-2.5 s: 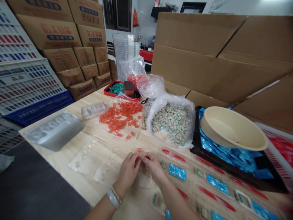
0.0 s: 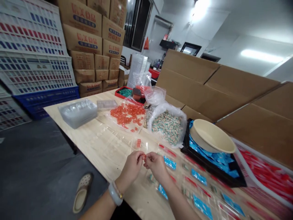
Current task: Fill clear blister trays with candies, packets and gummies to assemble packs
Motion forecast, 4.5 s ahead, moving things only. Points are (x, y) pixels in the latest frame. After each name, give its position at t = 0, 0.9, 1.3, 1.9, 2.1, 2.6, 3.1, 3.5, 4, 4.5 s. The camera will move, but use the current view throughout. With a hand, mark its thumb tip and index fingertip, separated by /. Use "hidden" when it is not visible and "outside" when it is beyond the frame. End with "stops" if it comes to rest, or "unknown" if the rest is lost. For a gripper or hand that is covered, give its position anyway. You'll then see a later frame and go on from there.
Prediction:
red wrapped candy: (144, 157) (140, 144) (139, 146) stops
red wrapped candy: hidden hidden hidden (136, 129) (138, 132) (143, 144) (138, 161) (137, 157) stops
red wrapped candy: hidden hidden hidden hidden hidden hidden (135, 166) (131, 156) (139, 156) (140, 161)
left hand: (142, 157)/(146, 156) (135, 152)/(139, 152) (132, 158)/(137, 158) (133, 126)/(134, 128) (132, 123)/(134, 123) (147, 146)/(144, 149) (140, 157)/(140, 161) (133, 158)/(135, 155) (140, 158)/(141, 157) (142, 159)/(141, 163)
right hand: (145, 158)/(145, 161) (141, 147)/(139, 149) (140, 152)/(139, 151) (138, 129)/(136, 129) (138, 128)/(136, 129) (144, 144)/(144, 147) (141, 161)/(139, 161) (139, 157)/(136, 159) (141, 155)/(142, 159) (144, 162)/(143, 165)

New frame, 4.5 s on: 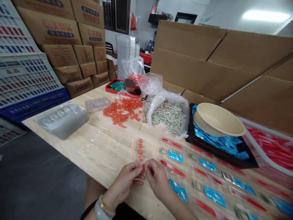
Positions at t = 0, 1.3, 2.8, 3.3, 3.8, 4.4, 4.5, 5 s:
red wrapped candy: hidden hidden hidden hidden (138, 122) (126, 144) (124, 145) (120, 153)
right hand: (147, 168)/(146, 172) (148, 173)/(149, 176) (146, 167)/(140, 164) (139, 121)/(137, 120) (138, 122)/(137, 123) (128, 143)/(129, 143) (125, 145)/(128, 146) (122, 150)/(125, 151)

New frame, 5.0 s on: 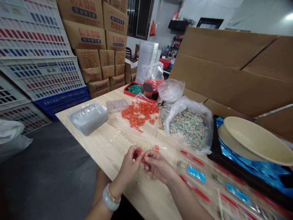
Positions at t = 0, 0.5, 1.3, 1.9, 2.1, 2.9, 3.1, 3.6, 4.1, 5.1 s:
red wrapped candy: (144, 159) (144, 163) (136, 144) stops
red wrapped candy: (139, 151) (138, 154) (130, 153) (138, 152) hidden hidden hidden hidden (137, 148) (137, 148)
red wrapped candy: hidden hidden hidden hidden hidden (153, 123) (157, 124) (148, 145) (133, 153) (136, 153)
red wrapped candy: hidden hidden hidden hidden hidden hidden hidden (135, 143) (125, 163) (135, 161)
left hand: (142, 155)/(141, 153) (143, 159)/(139, 156) (129, 149)/(130, 152) (129, 156)/(130, 152) (126, 161)/(132, 157) (152, 120)/(154, 121) (151, 122)/(152, 122) (134, 142)/(135, 140) (124, 163)/(128, 159) (137, 162)/(139, 157)
right hand: (146, 158)/(147, 158) (143, 159)/(146, 162) (134, 143)/(135, 143) (136, 153)/(134, 152) (133, 147)/(133, 149) (153, 122)/(151, 122) (156, 124)/(154, 122) (147, 146)/(148, 145) (131, 156)/(131, 155) unknown

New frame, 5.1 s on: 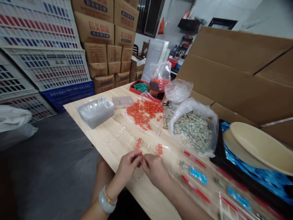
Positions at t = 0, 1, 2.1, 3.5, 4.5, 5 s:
red wrapped candy: (141, 157) (133, 156) (140, 154) stops
left hand: (143, 157)/(144, 153) (128, 164)/(133, 159) (145, 132)/(148, 130) (145, 131)/(147, 133) (151, 155)/(150, 165) (132, 140)/(131, 152)

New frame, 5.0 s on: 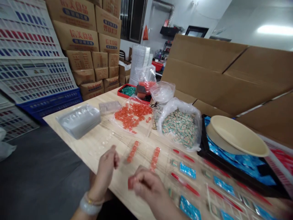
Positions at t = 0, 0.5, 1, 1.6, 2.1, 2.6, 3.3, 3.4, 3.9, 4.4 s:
red wrapped candy: (131, 183) (134, 172) (128, 177) (127, 167) stops
red wrapped candy: hidden hidden hidden (114, 166) (117, 159) (121, 161) (121, 162) (114, 154) (109, 149) hidden
left hand: (117, 148)/(118, 159) (132, 168)/(131, 175) (123, 172)/(124, 176) (115, 165)/(118, 162) (117, 158)/(120, 156) (119, 159)/(120, 154) (119, 162)/(119, 166) (114, 153)/(115, 159) (108, 145)/(112, 151) (106, 144)/(108, 139)
right hand: (135, 185)/(136, 192) (134, 169)/(135, 176) (127, 177)/(123, 175) (129, 168)/(126, 166) (122, 160)/(118, 163) (124, 159)/(127, 162) (123, 159)/(123, 159) (119, 156)/(117, 151) (111, 152)/(107, 152) (112, 133)/(113, 135)

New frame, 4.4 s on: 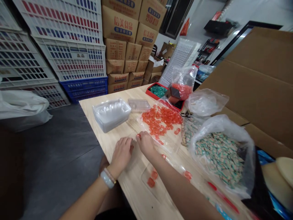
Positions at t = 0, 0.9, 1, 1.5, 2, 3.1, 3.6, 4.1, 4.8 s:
red wrapped candy: hidden (162, 142) (162, 142) (168, 142) (165, 157) (150, 166) (146, 159) (134, 147) (137, 145)
left hand: (131, 146)/(134, 141) (143, 139)/(145, 140) (145, 140)/(145, 142) (157, 141)/(160, 135) (167, 157)/(165, 157) (150, 160)/(150, 156) (138, 155)/(140, 148) (132, 150)/(134, 148) (159, 135)/(162, 137)
right hand: (139, 135)/(139, 137) (171, 141)/(167, 139) (170, 143)/(165, 140) (167, 145)/(166, 142) (164, 163)/(164, 158) (157, 170)/(155, 168) (145, 161)/(141, 158) (137, 145)/(136, 144) (163, 141)/(159, 140)

